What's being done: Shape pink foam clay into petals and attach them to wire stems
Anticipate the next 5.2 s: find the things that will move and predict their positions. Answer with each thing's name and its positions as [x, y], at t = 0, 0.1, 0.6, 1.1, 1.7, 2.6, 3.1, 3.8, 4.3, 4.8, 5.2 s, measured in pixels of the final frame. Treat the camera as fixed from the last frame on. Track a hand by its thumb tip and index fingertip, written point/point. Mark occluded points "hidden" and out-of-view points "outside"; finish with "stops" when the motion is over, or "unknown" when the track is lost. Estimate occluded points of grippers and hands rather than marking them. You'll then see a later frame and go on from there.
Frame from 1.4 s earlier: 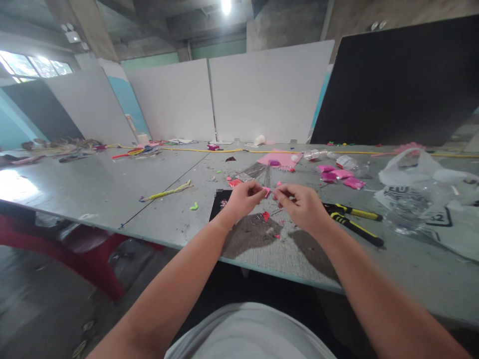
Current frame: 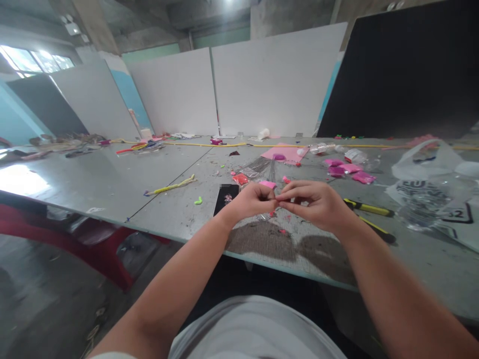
small coral-pink clay rose: [284, 231] [284, 231] [284, 231] [284, 231] [289, 211] [294, 231] [299, 240] [306, 253] [304, 246] [308, 254] [309, 262]
small pink clay petal: [276, 201] [277, 200] [294, 189] [299, 183] [317, 192] hidden hidden hidden hidden hidden hidden
left hand: [281, 206]/[266, 209] [280, 203]/[265, 207] [284, 213]/[276, 213] [280, 233]/[279, 235] [292, 216]/[291, 214] [298, 237]/[298, 228] [298, 245]/[296, 234] [307, 258]/[310, 244] [306, 252]/[303, 239] [314, 264]/[309, 250] [315, 265]/[309, 260]
right hand: [278, 205]/[274, 202] [277, 201]/[275, 198] [297, 184]/[294, 186] [301, 181]/[302, 186] [312, 188]/[311, 188] [303, 230]/[302, 225] [304, 236]/[303, 230] [302, 254]/[313, 249] [298, 246]/[304, 242] [300, 252]/[306, 249] [298, 252]/[303, 255]

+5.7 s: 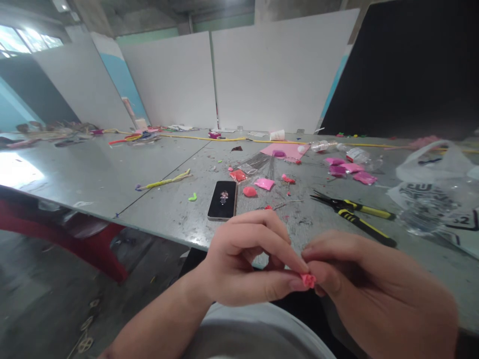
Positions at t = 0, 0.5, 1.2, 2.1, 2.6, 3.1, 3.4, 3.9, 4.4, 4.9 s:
small coral-pink clay rose: [308, 281] [306, 269] [273, 234] stops
lump of coral-pink foam clay: [250, 191] [250, 191] [250, 191] [264, 178] [266, 184] [267, 185] [259, 194] [258, 199] hidden hidden
small pink clay petal: hidden hidden hidden hidden hidden [276, 183] [278, 186] [272, 186] [270, 186] [270, 191]
left hand: [323, 298]/[303, 282] [323, 297]/[305, 272] [273, 236]/[273, 237] [268, 182]/[266, 180] [271, 186]/[267, 184] [268, 188]/[269, 187] [262, 197]/[266, 193] [275, 192]/[268, 196] [271, 189]/[264, 194] [275, 196]/[264, 201]
right hand: [296, 257]/[304, 269] [304, 249]/[311, 254] [305, 208]/[302, 207] [273, 185]/[270, 185] [273, 185]/[270, 186] [277, 182]/[278, 189] [276, 187]/[280, 192] [274, 187]/[272, 189] [276, 190]/[264, 189] [275, 194]/[267, 195]

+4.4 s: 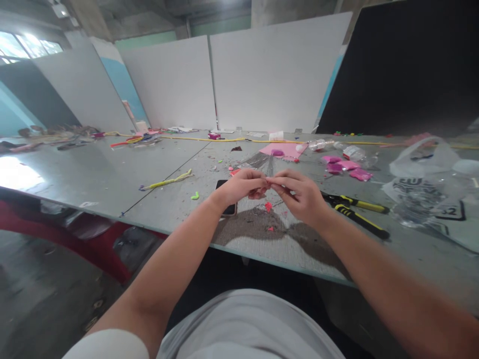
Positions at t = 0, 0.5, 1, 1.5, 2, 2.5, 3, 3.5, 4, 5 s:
small pink clay petal: [269, 182] [269, 187] [271, 200] [274, 188] [268, 186] [276, 187] [273, 183] [267, 185] [271, 194] [294, 193]
left hand: [270, 185]/[263, 191] [273, 192]/[263, 197] [269, 201]/[262, 203] [276, 190]/[268, 195] [269, 193]/[266, 196] [272, 191]/[266, 195] [271, 189]/[267, 194] [272, 190]/[264, 196] [272, 198]/[267, 200] [275, 197]/[266, 200]
right hand: [274, 186]/[263, 185] [274, 190]/[267, 191] [272, 199]/[276, 197] [274, 193]/[277, 194] [270, 191]/[265, 190] [278, 189]/[279, 192] [276, 183]/[277, 185] [270, 188]/[264, 188] [269, 196]/[267, 193] [294, 196]/[287, 194]

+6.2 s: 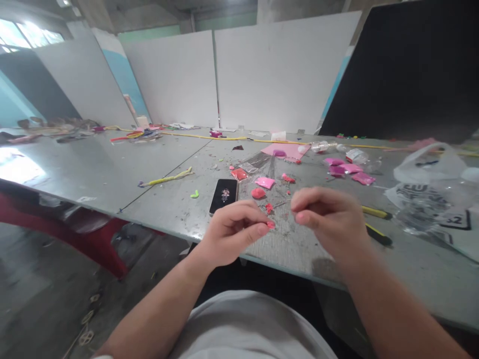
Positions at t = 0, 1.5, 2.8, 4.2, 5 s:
small coral-pink clay rose: [270, 225] [293, 271] [288, 280] [284, 273] [286, 272]
left hand: [271, 231]/[271, 233] [296, 280]/[298, 279] [291, 288]/[295, 284] [290, 285]/[288, 278] [288, 290]/[284, 282]
right hand: [287, 216]/[294, 214] [293, 272]/[291, 251] [301, 285]/[304, 289] [292, 275]/[296, 282] [298, 278]/[287, 277]

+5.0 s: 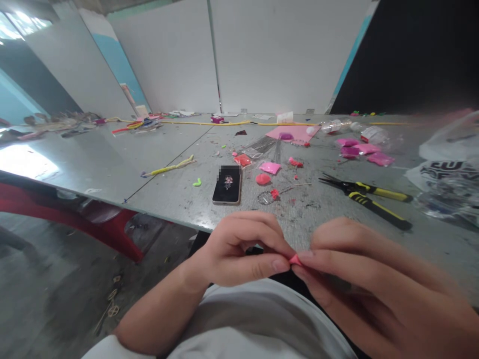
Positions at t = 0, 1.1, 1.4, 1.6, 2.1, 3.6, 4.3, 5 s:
small coral-pink clay rose: [295, 260] [290, 253] [287, 246] [287, 244] [277, 248] [279, 257] [282, 258] [282, 261]
left hand: [297, 281]/[293, 271] [295, 268]/[287, 266] [288, 260]/[286, 258] [286, 254]/[283, 255] [277, 259]/[273, 256] [281, 269]/[278, 265] [285, 271]/[278, 265] [280, 274]/[281, 268]
right hand: [309, 267]/[296, 266] [306, 261]/[290, 260] [303, 254]/[291, 253] [300, 252]/[285, 250] [294, 258]/[283, 255] [289, 264]/[279, 266] [294, 269]/[286, 271] [295, 267]/[289, 276]

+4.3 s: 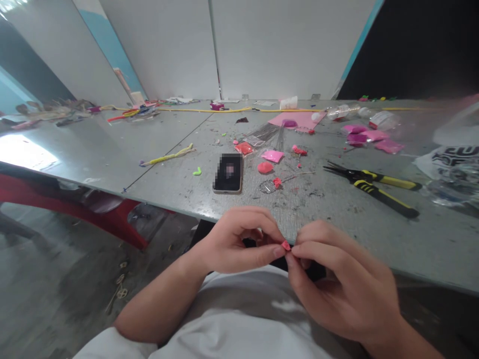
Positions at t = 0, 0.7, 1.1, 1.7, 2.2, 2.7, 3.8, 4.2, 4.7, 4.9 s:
small coral-pink clay rose: [286, 245] [286, 248] [285, 240] [284, 235] [283, 232] [290, 220] [304, 205] [303, 203] [296, 200] [296, 200]
wire stem with clay flowers: [277, 182] [277, 182] [277, 182] [277, 182] [277, 182] [277, 182] [281, 182] [288, 186] [290, 194] [290, 194]
left hand: [288, 258]/[282, 252] [283, 261]/[284, 255] [285, 248]/[287, 243] [279, 246]/[289, 236] [281, 239]/[285, 232] [287, 229]/[292, 220] [273, 185]/[269, 183] [289, 197]/[278, 202] [289, 204]/[280, 208] [289, 205]/[280, 209]
right hand: [297, 255]/[290, 258] [298, 254]/[293, 263] [291, 237]/[288, 249] [287, 234]/[283, 248] [287, 238]/[280, 236] [286, 225]/[285, 226] [303, 209]/[304, 212] [303, 206]/[303, 208] [298, 204]/[297, 206] [298, 205]/[295, 205]

